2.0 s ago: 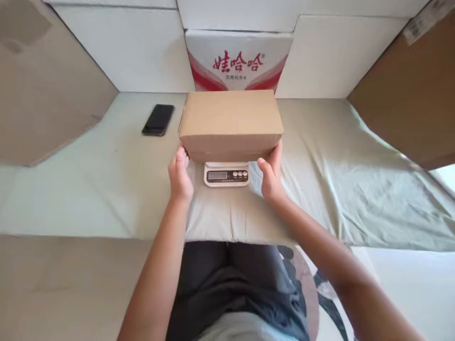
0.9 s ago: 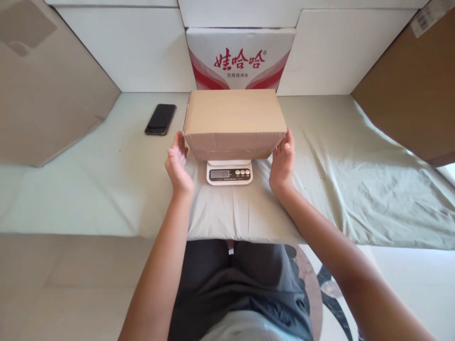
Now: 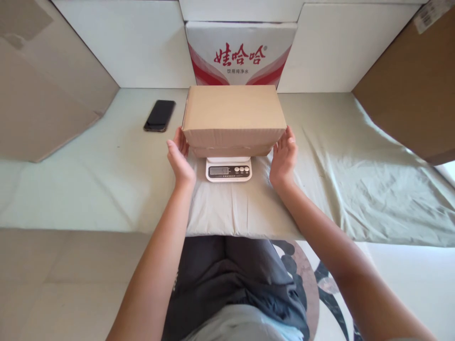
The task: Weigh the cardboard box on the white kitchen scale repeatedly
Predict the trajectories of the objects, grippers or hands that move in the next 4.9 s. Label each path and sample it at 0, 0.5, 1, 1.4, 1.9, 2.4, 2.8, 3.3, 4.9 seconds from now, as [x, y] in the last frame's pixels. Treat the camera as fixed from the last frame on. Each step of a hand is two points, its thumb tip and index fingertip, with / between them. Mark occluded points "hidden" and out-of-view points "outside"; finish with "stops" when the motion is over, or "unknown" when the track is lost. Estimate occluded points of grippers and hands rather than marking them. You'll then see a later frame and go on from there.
small brown cardboard box: [234, 120] [234, 120] [234, 120] [234, 120] [234, 120] [230, 120] [234, 73] [229, 97] [227, 98]
left hand: [162, 138]/[181, 125] [165, 140]/[183, 125] [163, 140]/[183, 126] [163, 139]/[183, 125] [163, 139]/[183, 127] [164, 149]/[194, 134] [157, 97]/[194, 87] [183, 108]/[204, 103] [178, 100]/[199, 101]
right hand: [291, 138]/[284, 123] [287, 138]/[278, 124] [284, 138]/[275, 124] [284, 138]/[275, 124] [283, 137]/[273, 124] [275, 139]/[262, 123] [286, 95]/[266, 82] unknown

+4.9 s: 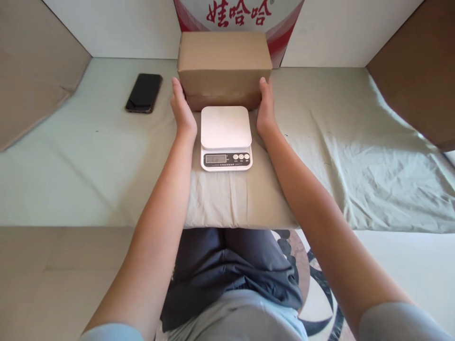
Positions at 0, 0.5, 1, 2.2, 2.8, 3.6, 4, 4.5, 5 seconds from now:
small brown cardboard box: [224, 70] [223, 49] [234, 89] [231, 96] stops
left hand: [162, 70]/[190, 74] [132, 74]/[173, 65] [157, 127]/[186, 107] [139, 99]/[171, 88] [151, 105]/[181, 108] [146, 109]/[181, 106] [154, 108]/[183, 111] [153, 112]/[180, 107] [153, 122]/[178, 105]
right hand: [263, 76]/[253, 69] [283, 77]/[277, 45] [282, 124]/[280, 94] [315, 87]/[304, 64] [306, 109]/[295, 87] [304, 108]/[286, 83] [302, 109]/[285, 87] [305, 107]/[285, 91] [304, 107]/[285, 96]

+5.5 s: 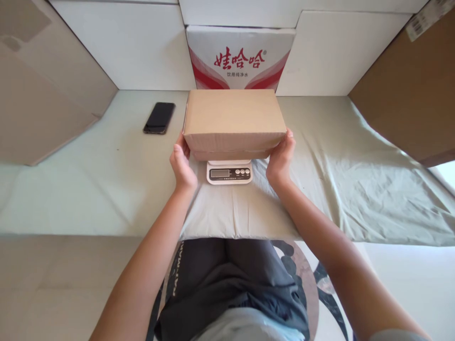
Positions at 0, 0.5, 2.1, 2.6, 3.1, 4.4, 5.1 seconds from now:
small brown cardboard box: [235, 124] [235, 124] [224, 102] [225, 102] [226, 96] [234, 124] [234, 124]
left hand: [172, 145]/[190, 129] [172, 143]/[191, 131] [173, 104]/[197, 105] [177, 106]/[196, 102] [170, 98]/[196, 97] [172, 141]/[192, 133] [113, 144]/[139, 122]
right hand: [291, 131]/[276, 125] [290, 130]/[274, 126] [265, 100]/[252, 102] unknown

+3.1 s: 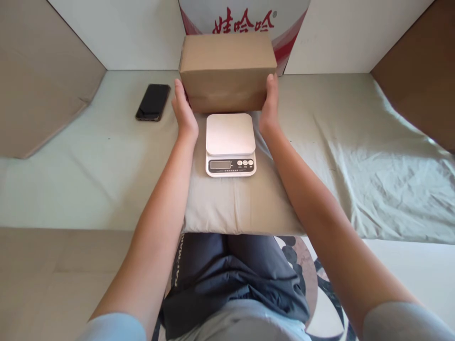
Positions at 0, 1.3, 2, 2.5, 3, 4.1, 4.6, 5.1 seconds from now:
small brown cardboard box: [227, 73] [236, 107] stops
left hand: [162, 77]/[192, 75] [164, 128]/[188, 119] [94, 131]/[127, 106] [129, 127]/[156, 104] [140, 125]/[167, 106] [154, 124]/[179, 110] [160, 125]/[181, 112] [164, 128]/[185, 114]
right hand: [274, 66]/[262, 64] [281, 132]/[279, 107] [308, 122]/[308, 95] [305, 119]/[296, 107] [302, 119]/[292, 110] [304, 118]/[291, 108] [304, 117]/[291, 106] [305, 117]/[293, 104]

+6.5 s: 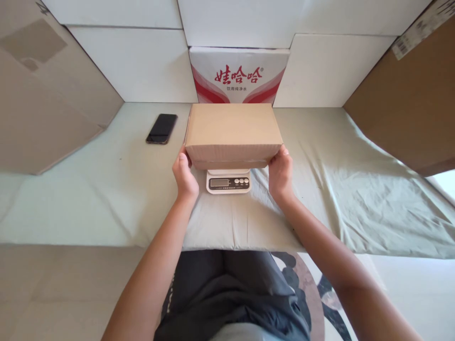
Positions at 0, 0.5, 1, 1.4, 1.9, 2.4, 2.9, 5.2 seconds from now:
small brown cardboard box: [233, 135] [234, 136] [234, 136] [237, 118] [231, 113] stops
left hand: [179, 152]/[193, 142] [178, 153]/[194, 142] [177, 153]/[195, 142] [156, 121]/[200, 122] [180, 114]/[205, 114] [182, 117]/[203, 114] [181, 118]/[199, 111] [185, 118]/[202, 114]
right hand: [283, 146]/[264, 139] [282, 146]/[264, 142] [285, 145]/[264, 141] [285, 130]/[267, 121] unknown

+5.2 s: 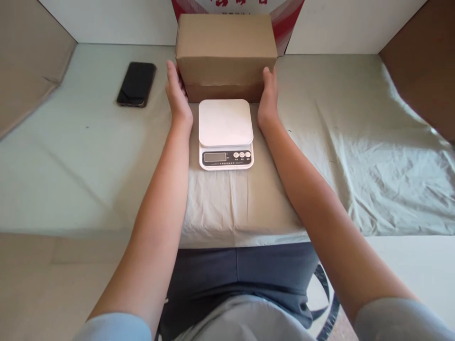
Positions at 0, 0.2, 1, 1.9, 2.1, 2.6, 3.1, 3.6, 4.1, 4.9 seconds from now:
small brown cardboard box: [226, 58] [225, 57] [226, 49] [229, 91] stops
left hand: [162, 64]/[188, 59] [160, 63]/[184, 56] [164, 70]/[184, 53] [166, 131]/[181, 111] [165, 129]/[180, 107] [168, 127]/[180, 106] [144, 122]/[153, 96] [133, 120]/[149, 98] [141, 116]/[161, 97] [151, 122]/[170, 95]

